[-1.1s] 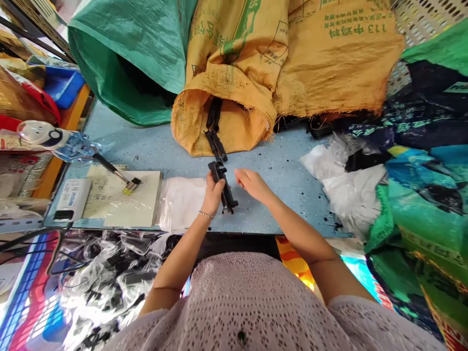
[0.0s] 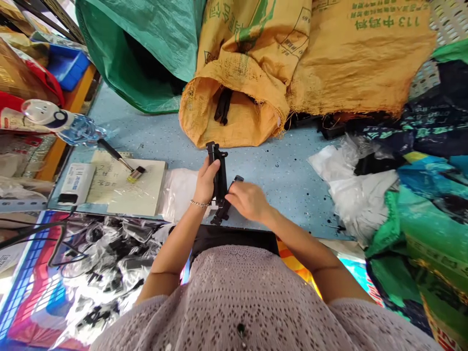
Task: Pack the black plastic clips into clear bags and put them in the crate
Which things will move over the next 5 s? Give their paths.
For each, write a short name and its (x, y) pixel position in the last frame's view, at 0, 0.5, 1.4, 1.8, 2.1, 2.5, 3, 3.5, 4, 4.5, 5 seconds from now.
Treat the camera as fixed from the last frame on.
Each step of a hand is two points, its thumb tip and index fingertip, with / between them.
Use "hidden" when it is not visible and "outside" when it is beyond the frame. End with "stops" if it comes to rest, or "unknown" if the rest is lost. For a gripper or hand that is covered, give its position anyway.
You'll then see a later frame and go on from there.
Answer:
black plastic clip: (228, 200) (281, 208) stops
black plastic clip: (218, 173) (234, 190) (262, 193) stops
black plastic clip: (223, 105) (222, 101) (218, 131) (226, 165) (217, 167) (227, 190) (249, 193) stops
black plastic clip: hidden hidden hidden hidden hidden (302, 121) (298, 122) (261, 173) (226, 176) (226, 190) (236, 187)
black plastic clip: hidden hidden hidden hidden hidden hidden hidden (341, 123) (341, 123) (333, 120) (320, 132)
left hand: (221, 160)/(224, 158) (234, 183)/(228, 178) (208, 145)/(213, 144) (229, 162)/(228, 153) (220, 160)/(219, 151) (224, 178)/(215, 167) (232, 179)/(231, 166) unknown
right hand: (227, 187)/(234, 196) (222, 120)/(229, 122) (230, 146)/(228, 152) (234, 152)/(239, 155) (224, 178)/(232, 181) (295, 133)/(290, 130) (301, 129)/(300, 116) (267, 165)/(256, 159) (234, 191)/(240, 194) (314, 136)/(312, 130) (307, 165)/(298, 151)

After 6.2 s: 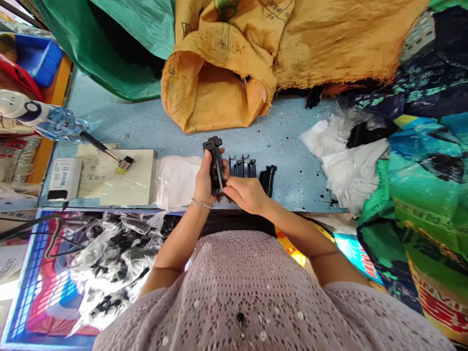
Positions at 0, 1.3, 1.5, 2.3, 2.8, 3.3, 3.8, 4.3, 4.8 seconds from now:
black plastic clip: (224, 167) (224, 167) (224, 167) (224, 167) (224, 167) (226, 170) (215, 167) (186, 167) (181, 189)
black plastic clip: (215, 167) (198, 164) (169, 163) (163, 186) (117, 244) hidden hidden hidden hidden
clear plastic bag: hidden (181, 180) (179, 183) (177, 181) (141, 237) hidden hidden hidden hidden
left hand: (207, 146)/(223, 150) (189, 179)/(183, 182) (180, 182)/(177, 182) (180, 201)/(188, 181) (138, 269)/(149, 256) (122, 238)/(120, 244) (189, 178)/(190, 180) (169, 186)/(178, 181) (182, 203)/(189, 183)
right hand: (224, 187)/(230, 193) (221, 170)/(216, 170) (195, 170)/(193, 174) (196, 187)/(196, 197) (195, 209)/(194, 211) (234, 174)/(239, 169) (226, 176)/(224, 166) (195, 179)/(197, 177) (197, 191)/(196, 193)

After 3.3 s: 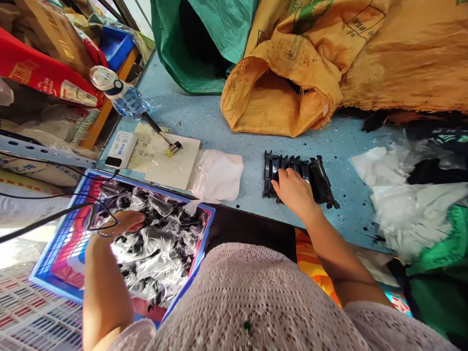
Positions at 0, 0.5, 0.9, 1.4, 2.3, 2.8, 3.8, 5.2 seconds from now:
black plastic clip: (287, 166) (287, 166) (287, 166) (287, 166) (287, 166) (284, 178) (255, 163) hidden
black plastic clip: (271, 175) (262, 170) (241, 162) (234, 182) hidden hidden hidden hidden
left hand: (159, 214)/(154, 219) (227, 174)/(227, 176) (209, 177)/(218, 174) (222, 196)/(237, 178) (159, 242)/(152, 246) (194, 218)/(192, 222) (208, 178)/(217, 169) unknown
right hand: (274, 181)/(279, 177) (267, 180)/(265, 170) (239, 176)/(238, 175) (236, 188)/(234, 190) (267, 190)/(262, 183) (285, 187)/(288, 185) (253, 176)/(249, 177) (304, 189)/(310, 187)

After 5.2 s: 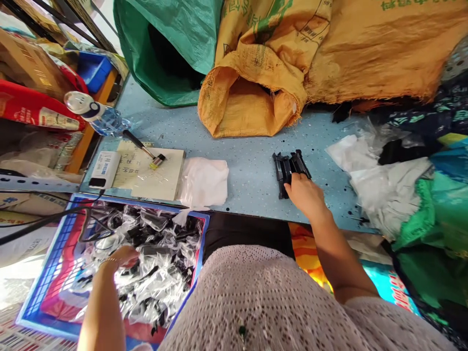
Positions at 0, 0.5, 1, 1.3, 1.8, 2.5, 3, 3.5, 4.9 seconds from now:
black plastic clip: (301, 166) (301, 166) (301, 166) (301, 166) (301, 166) (279, 168) (217, 168) (215, 170) (206, 184)
black plastic clip: (282, 175) (256, 170) (225, 173) (215, 181) hidden hidden hidden hidden hidden
right hand: (287, 183)/(292, 180) (262, 181)/(257, 175) (230, 184)/(225, 184) (221, 192)/(221, 190) (265, 185)/(258, 178) (283, 185)/(281, 184) (223, 177)/(223, 178) (224, 181)/(221, 181) (219, 194)/(219, 180)

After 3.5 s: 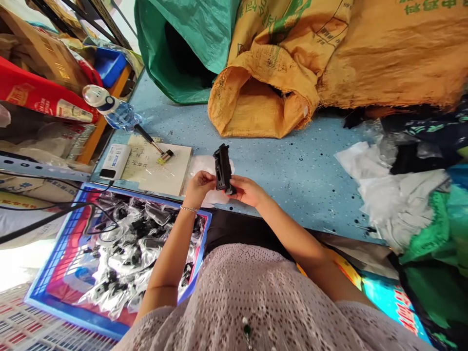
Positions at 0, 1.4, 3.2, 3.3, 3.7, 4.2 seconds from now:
orange woven sack with green stripe: (272, 63) (272, 63) (272, 63) (272, 63) (304, 11) (307, 11)
black plastic clip: (223, 169) (211, 182) hidden hidden hidden hidden
left hand: (217, 183)/(209, 179) (210, 201)/(224, 183) (176, 231)/(170, 234) (191, 231)/(192, 231) (246, 132)/(249, 115) (248, 61)/(254, 58)
right hand: (230, 180)/(227, 180) (224, 193)/(225, 179) (237, 199)/(238, 200) (240, 197)/(241, 199) (269, 156)/(267, 157) (303, 104)/(299, 107)

